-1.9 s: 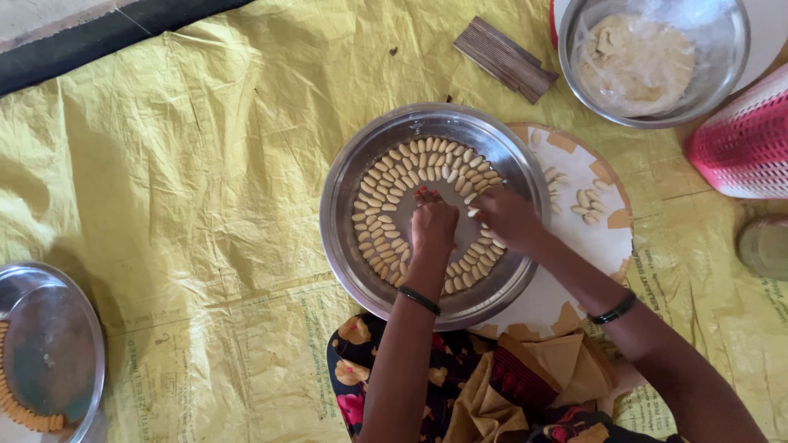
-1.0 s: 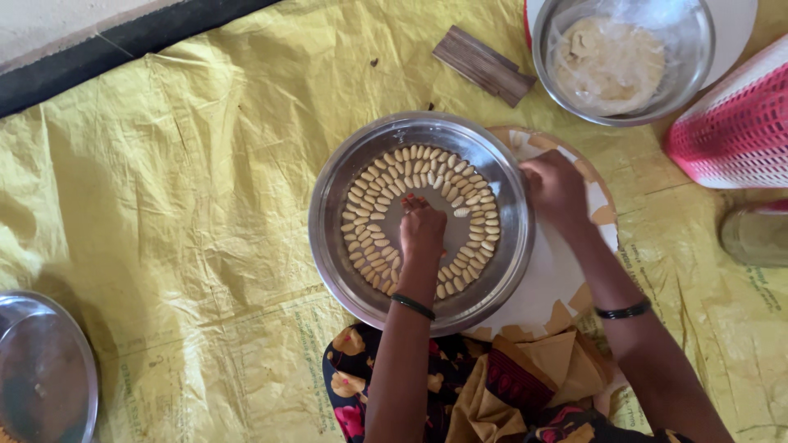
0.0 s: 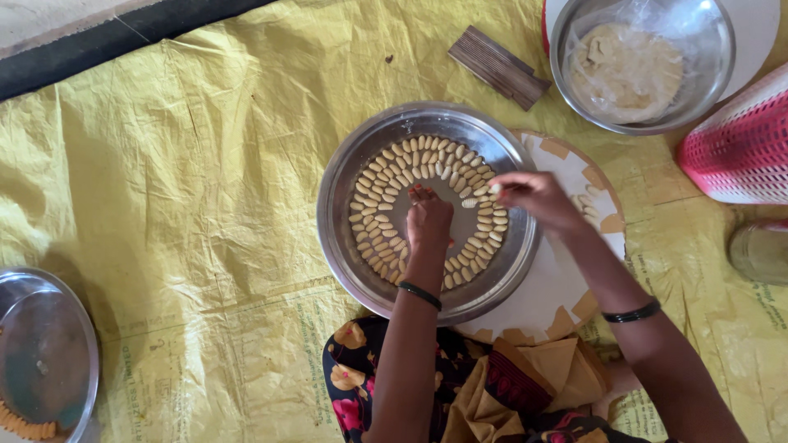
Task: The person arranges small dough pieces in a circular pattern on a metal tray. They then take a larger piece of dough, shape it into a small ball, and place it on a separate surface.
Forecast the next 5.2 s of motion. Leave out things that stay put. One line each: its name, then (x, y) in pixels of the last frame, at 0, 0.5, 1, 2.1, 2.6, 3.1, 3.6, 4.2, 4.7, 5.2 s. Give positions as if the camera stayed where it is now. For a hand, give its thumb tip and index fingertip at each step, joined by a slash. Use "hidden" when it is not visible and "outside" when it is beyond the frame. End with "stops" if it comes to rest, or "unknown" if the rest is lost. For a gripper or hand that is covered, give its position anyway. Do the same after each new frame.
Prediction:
small oval dough piece: (495, 188) (466, 206) (467, 204) stops
small oval dough piece: hidden hidden hidden (546, 153) (478, 212) stops
small oval dough piece: hidden hidden hidden hidden hidden hidden hidden hidden (567, 172) (479, 216)
left hand: (442, 244)/(429, 191) (442, 240)/(433, 195) (443, 239)/(433, 194) (440, 234)/(427, 184) (441, 231)/(431, 188) (443, 238)/(433, 191) (445, 238)/(436, 194) stops
right hand: (498, 191)/(492, 180) (476, 221)/(468, 207) (473, 207)/(473, 203) (542, 159)/(546, 149) (481, 216)/(482, 210) (471, 219)/(472, 213) (477, 216)/(474, 212) (552, 190)/(545, 175) (568, 177)/(566, 163) (487, 219)/(481, 207)

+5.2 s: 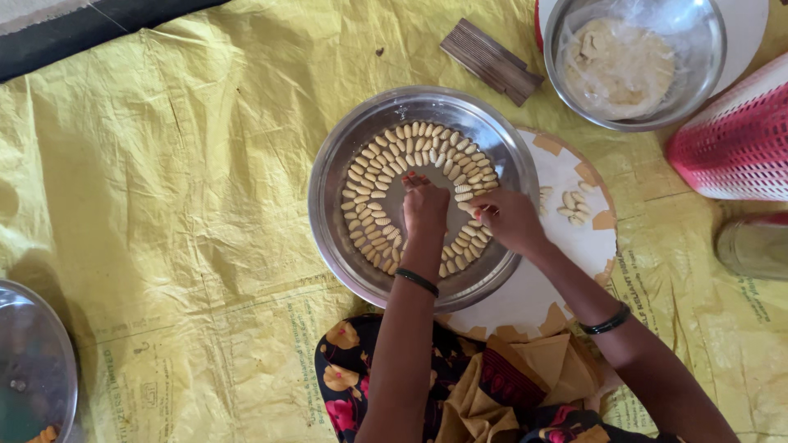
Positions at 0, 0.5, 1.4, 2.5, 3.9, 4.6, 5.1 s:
small oval dough piece: hidden hidden hidden hidden (516, 188) (465, 211) (465, 210)
left hand: (433, 227)/(424, 182) (438, 225)/(428, 184) (433, 219)/(427, 184) (417, 214)/(412, 172) (428, 197)/(428, 183) (440, 228)/(422, 163) (440, 227)/(425, 164)
right hand: (479, 215)/(472, 203) (467, 217)/(466, 212) (531, 184)/(523, 177) (515, 186)/(512, 153) (523, 191)/(520, 176) (472, 210)/(465, 207) (524, 188)/(514, 181)

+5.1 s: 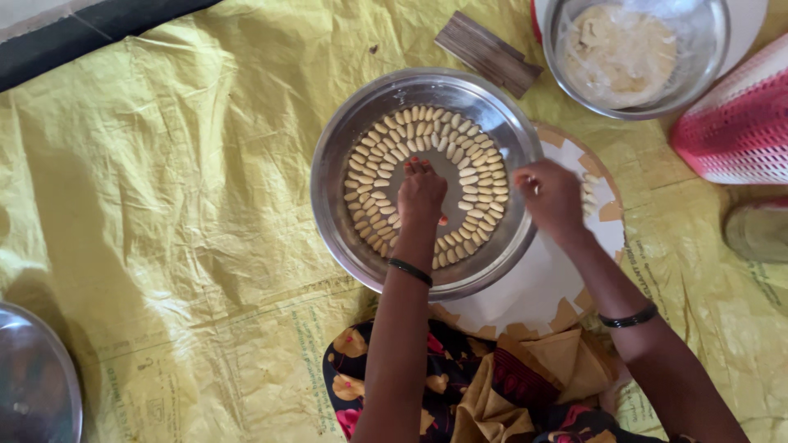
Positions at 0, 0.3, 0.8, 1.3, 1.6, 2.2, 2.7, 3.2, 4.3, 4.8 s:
small oval dough piece: hidden (566, 183) (560, 167) (472, 207) (459, 208) (461, 201) stops
left hand: (440, 224)/(421, 161) (441, 220)/(421, 159) (438, 221)/(423, 164) (436, 216)/(428, 171) (433, 201)/(427, 170) (434, 215)/(423, 166) (434, 213)/(422, 163) (438, 214)/(419, 154) (429, 184)/(422, 149) (426, 191)/(422, 150)
right hand: (524, 180)/(514, 174) (573, 183)/(568, 174) (561, 177)/(558, 162) (473, 209)/(473, 202) (459, 215)/(459, 209) (512, 186)/(504, 178) (483, 228)/(467, 211) (555, 194)/(546, 188) (458, 217)/(463, 209) (464, 211)/(460, 208)

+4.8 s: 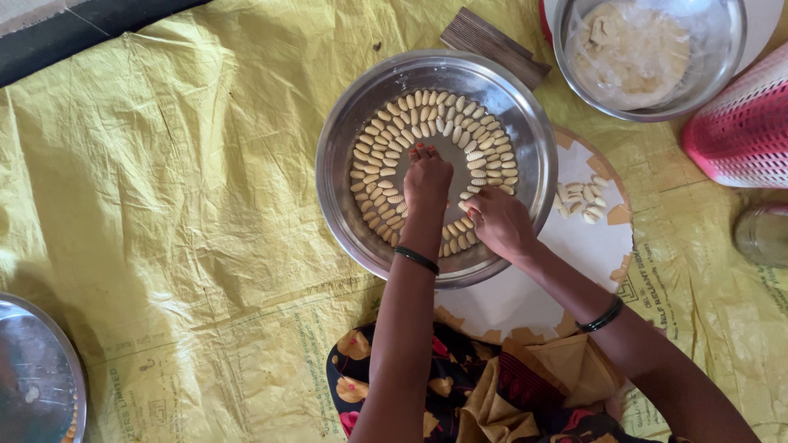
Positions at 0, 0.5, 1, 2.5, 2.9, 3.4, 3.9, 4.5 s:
small oval dough piece: hidden hidden hidden hidden hidden hidden (588, 173) (469, 203)
left hand: (433, 188)/(428, 146) (437, 195)/(427, 145) (432, 185)/(427, 141) (432, 176)/(428, 147) (432, 169)/(429, 140) (437, 186)/(431, 142) (447, 206)/(432, 145) (455, 198)/(431, 141)
right hand: (472, 210)/(468, 206) (569, 168)/(565, 165) (557, 205)/(557, 204) (461, 214)/(460, 212) (469, 208)/(467, 205) (565, 200)/(574, 190) (593, 173)/(590, 166) (476, 210)/(473, 197)

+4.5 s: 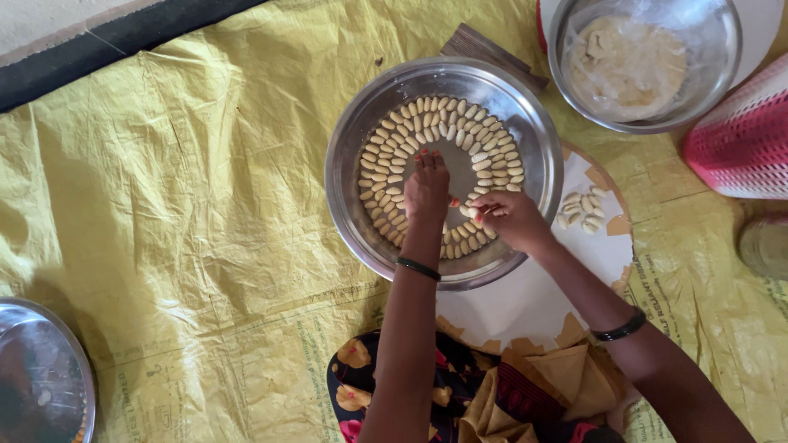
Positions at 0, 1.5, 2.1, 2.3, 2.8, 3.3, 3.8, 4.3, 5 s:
small oval dough piece: (469, 212) (452, 218) stops
small oval dough piece: hidden hidden hidden (571, 206) (547, 197) (445, 227) (446, 228) (449, 219) (449, 219)
left hand: (455, 206)/(431, 151) (444, 197)/(433, 150) (444, 199)/(431, 150) (444, 199)/(430, 151) (441, 196)/(432, 151) (442, 194)/(430, 149) (442, 196)/(433, 151) (444, 193)/(433, 150) (341, 165)/(313, 162)
right hand: (474, 218)/(471, 205) (460, 220)/(453, 208) (583, 202)/(574, 195) (577, 202)/(579, 195) (552, 203)/(554, 197) (445, 225)/(445, 219) (451, 221)/(444, 218) (594, 173)/(591, 166) (592, 191)/(595, 189)

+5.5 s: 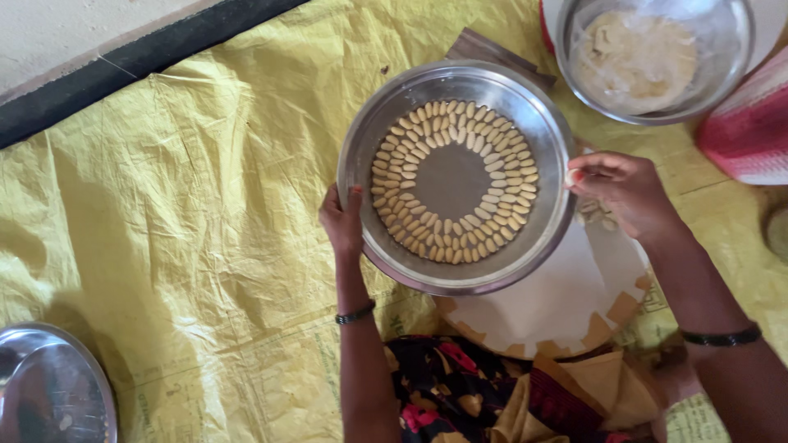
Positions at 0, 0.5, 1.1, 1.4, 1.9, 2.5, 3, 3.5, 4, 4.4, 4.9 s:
small oval dough piece: (571, 180) (464, 208) (445, 211) (444, 208) (445, 209) (449, 208) (449, 208) (449, 208) hidden hidden hidden
small oval dough piece: hidden hidden hidden hidden hidden hidden hidden (579, 206) (498, 190) (451, 209) (455, 208)
left hand: (356, 189)/(355, 189) (363, 200)/(347, 178) (357, 200)/(346, 180) (360, 202)/(336, 184) (367, 200)/(332, 173) (417, 187)/(405, 159) (436, 192)/(429, 169) (429, 195)/(420, 170) (427, 198)/(443, 200) (434, 213)/(443, 203) (438, 209)/(442, 203)
right hand: (577, 181)/(571, 166) (462, 205)/(464, 195) (445, 211)/(445, 207) (445, 207)/(443, 204) (444, 204)/(445, 203) (611, 169)/(605, 165) (586, 212)/(586, 205) (580, 210)/(588, 201) (514, 189)/(504, 182) (462, 209)/(454, 201) (462, 211)/(453, 206)

